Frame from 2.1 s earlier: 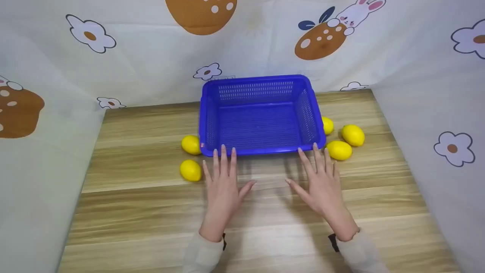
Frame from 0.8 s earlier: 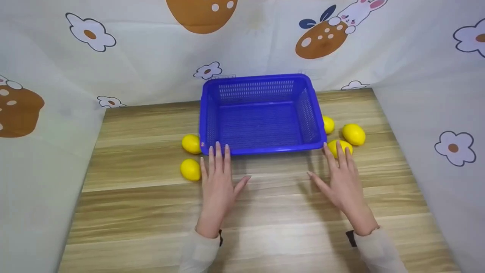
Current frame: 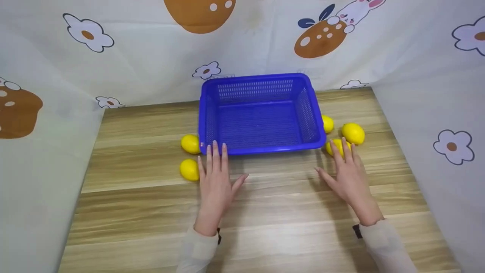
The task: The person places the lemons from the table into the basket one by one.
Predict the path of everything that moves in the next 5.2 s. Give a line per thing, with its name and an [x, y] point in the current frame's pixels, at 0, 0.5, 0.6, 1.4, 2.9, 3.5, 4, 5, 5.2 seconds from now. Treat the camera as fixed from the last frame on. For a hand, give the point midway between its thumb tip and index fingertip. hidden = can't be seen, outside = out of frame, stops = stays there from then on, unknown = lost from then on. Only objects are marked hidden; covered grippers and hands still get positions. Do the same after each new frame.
right hand: [321, 157] [324, 156] [325, 155] [328, 153] [331, 148] [333, 148] [331, 150] stops

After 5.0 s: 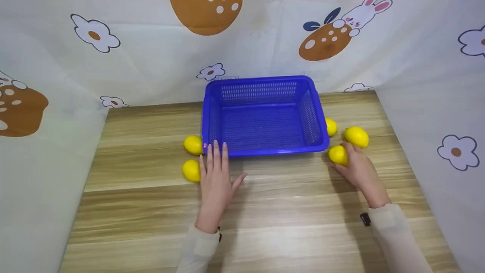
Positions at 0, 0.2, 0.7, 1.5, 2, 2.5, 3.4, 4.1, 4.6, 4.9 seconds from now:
yellow lemon: [339, 155] [340, 155] [342, 156] [344, 155] [344, 153] [345, 150] [340, 145] [330, 143] [325, 139] [322, 138]
right hand: [335, 156] [335, 156] [336, 156] [341, 156] [340, 154] [342, 152] [337, 147] [327, 145] [321, 142] [319, 140]

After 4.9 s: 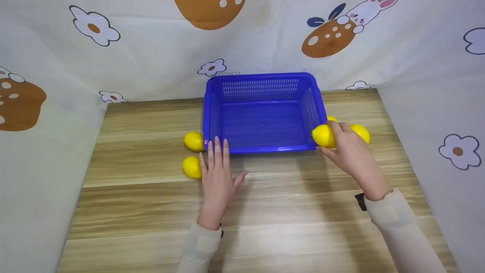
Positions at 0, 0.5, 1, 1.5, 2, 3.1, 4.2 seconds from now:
yellow lemon: [324, 136] [316, 134] [307, 131] [304, 129] [302, 126] [301, 119] [254, 103]
right hand: [321, 137] [312, 136] [303, 134] [299, 131] [298, 128] [296, 122] [294, 123]

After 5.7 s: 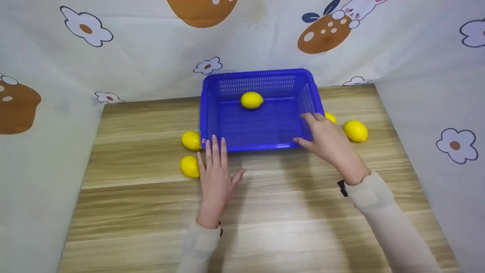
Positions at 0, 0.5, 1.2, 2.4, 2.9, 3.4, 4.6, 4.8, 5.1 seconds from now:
right hand: [296, 130] [299, 134] [304, 139] [315, 146] [326, 145] [334, 144] [343, 139] stops

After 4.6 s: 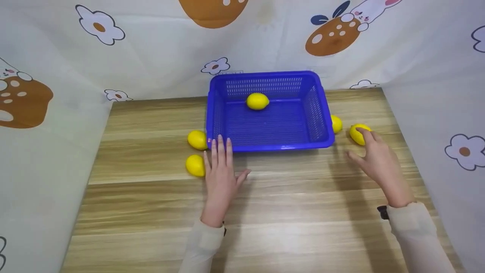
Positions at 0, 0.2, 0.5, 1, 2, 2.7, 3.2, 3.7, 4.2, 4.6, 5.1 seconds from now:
right hand: [350, 143] [350, 141] [352, 140] [353, 137] [355, 134] stops

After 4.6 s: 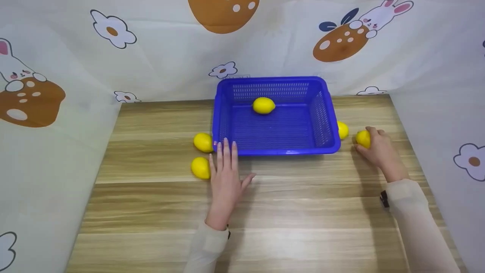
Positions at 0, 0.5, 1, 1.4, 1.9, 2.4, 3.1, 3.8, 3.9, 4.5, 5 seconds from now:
yellow lemon: [365, 139] [365, 138] [366, 139] [367, 139] [368, 141] [369, 143] [366, 144] [361, 142] [361, 141] [353, 139] [345, 136]
right hand: [360, 138] [359, 138] [360, 139] [360, 139] [361, 139] [362, 142] [359, 142] [354, 140] [354, 140] [346, 137] [336, 135]

